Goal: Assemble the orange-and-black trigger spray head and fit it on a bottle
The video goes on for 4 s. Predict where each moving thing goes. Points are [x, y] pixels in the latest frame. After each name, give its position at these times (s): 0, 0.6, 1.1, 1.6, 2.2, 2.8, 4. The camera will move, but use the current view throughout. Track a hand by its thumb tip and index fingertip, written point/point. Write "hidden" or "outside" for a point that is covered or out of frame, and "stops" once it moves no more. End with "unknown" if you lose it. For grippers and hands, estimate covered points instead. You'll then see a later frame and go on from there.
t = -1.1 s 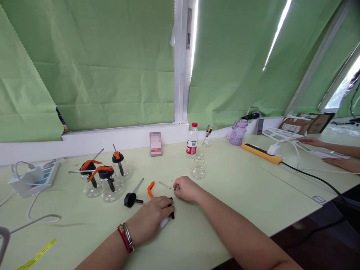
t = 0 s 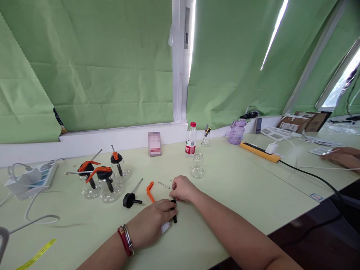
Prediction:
right hand: [173, 197]/[173, 192] [175, 197]/[173, 195] [175, 197]/[172, 194] [175, 196]/[173, 194] [173, 192]/[174, 191] [172, 190]/[174, 189] [172, 198]/[171, 196]

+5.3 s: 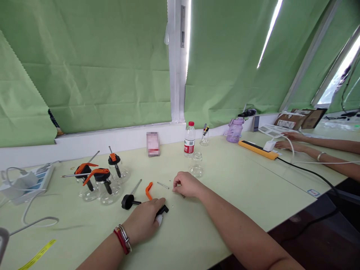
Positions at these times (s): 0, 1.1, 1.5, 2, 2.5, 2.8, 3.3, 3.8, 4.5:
left hand: [157, 216]/[166, 209] [158, 217]/[164, 218] [159, 215]/[164, 217] [160, 208]/[158, 210] [161, 210]/[159, 212] [161, 209]/[160, 211] [164, 209]/[160, 211] [166, 210]/[159, 212] [167, 212]/[159, 216]
right hand: [174, 192]/[176, 191] [169, 208]/[167, 209] [171, 207]/[169, 209] [167, 197]/[167, 198] [167, 201]/[166, 202] [166, 201]/[165, 202] [178, 181]/[176, 179] [182, 192]/[179, 186] [168, 185]/[165, 184]

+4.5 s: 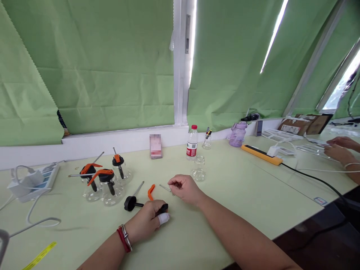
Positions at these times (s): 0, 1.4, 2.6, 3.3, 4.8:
black pump tube: [163, 208] [163, 210] [162, 202] [174, 204] hidden
left hand: [170, 215]/[161, 219] [170, 215]/[164, 219] [167, 215]/[165, 213] [148, 194]/[151, 193] [136, 197]/[134, 196]
right hand: [171, 187]/[168, 187] [166, 208]/[163, 209] [164, 207]/[160, 197] [169, 202]/[170, 198] [153, 205]/[152, 193]

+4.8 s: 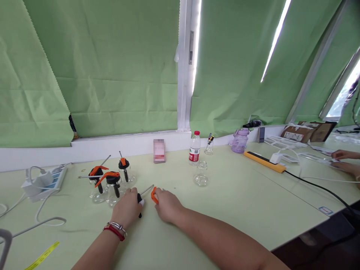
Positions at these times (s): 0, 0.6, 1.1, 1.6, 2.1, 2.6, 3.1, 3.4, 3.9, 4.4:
black spray cap with metal nozzle: [139, 200] [150, 195] [150, 192] [154, 194] [158, 199] [158, 193] [152, 190] stops
orange trigger lever: [154, 196] [171, 180] [167, 186] [166, 191] [162, 195] [159, 189] [154, 184] stops
left hand: [140, 199]/[138, 199] [150, 195]/[153, 190] [152, 193]/[151, 182] [155, 197]/[155, 188] [160, 206]/[160, 191] [156, 194]/[158, 185] [153, 190]/[153, 181] stops
right hand: [157, 208]/[156, 197] [176, 185]/[173, 184] [175, 190]/[170, 192] [172, 195]/[170, 195] [170, 199]/[168, 201] [172, 189]/[170, 193] [173, 194]/[172, 196] stops

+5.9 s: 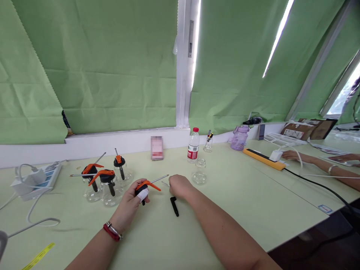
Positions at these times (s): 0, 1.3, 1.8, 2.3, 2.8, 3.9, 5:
black spray cap with metal nozzle: [142, 190] [156, 203] [151, 202] [140, 190] [140, 190] [143, 186] [143, 187]
orange trigger lever: [148, 183] [154, 198] [148, 197] [146, 183] [143, 181] [147, 177] [148, 177]
black pump tube: [174, 206] [174, 206] [175, 207] [175, 208] [166, 197] [155, 194] [155, 194]
left hand: [148, 188]/[149, 182] [164, 207]/[166, 201] [162, 203]/[162, 191] [150, 186]/[148, 185] [150, 186]/[145, 185] [149, 187]/[148, 181] [152, 191]/[150, 184]
right hand: [175, 190]/[172, 189] [155, 193]/[154, 195] [154, 199]/[147, 202] [170, 205]/[180, 202] [170, 203]/[173, 202] [160, 198]/[158, 200] [160, 197]/[158, 199]

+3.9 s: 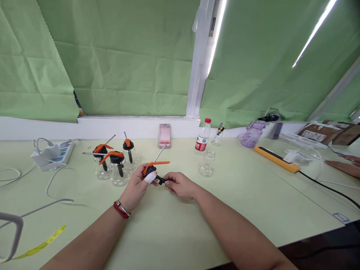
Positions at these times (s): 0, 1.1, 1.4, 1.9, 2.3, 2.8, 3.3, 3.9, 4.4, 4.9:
black spray cap with metal nozzle: [150, 171] [150, 172] [149, 171] [148, 169] [149, 169] [154, 164] [156, 166] [157, 168] [157, 171] [154, 170]
black pump tube: [162, 180] [162, 180] [162, 179] [162, 181] [164, 185] [165, 186] [166, 186] [164, 196] stops
left hand: [156, 172]/[155, 167] [158, 176]/[156, 169] [159, 175]/[156, 168] [157, 175]/[148, 156] [164, 184]/[149, 161] [166, 192]/[149, 155] [167, 191]/[155, 159] [170, 205]/[159, 161] [168, 202]/[162, 163] [168, 200]/[158, 164]
right hand: [166, 184]/[164, 185] [165, 183]/[163, 185] [165, 181]/[163, 183] [161, 181]/[160, 185] [159, 182]/[163, 186] [163, 178]/[159, 185] [166, 179]/[158, 187] [161, 185]/[160, 195] [161, 183]/[159, 194] [161, 180]/[158, 192]

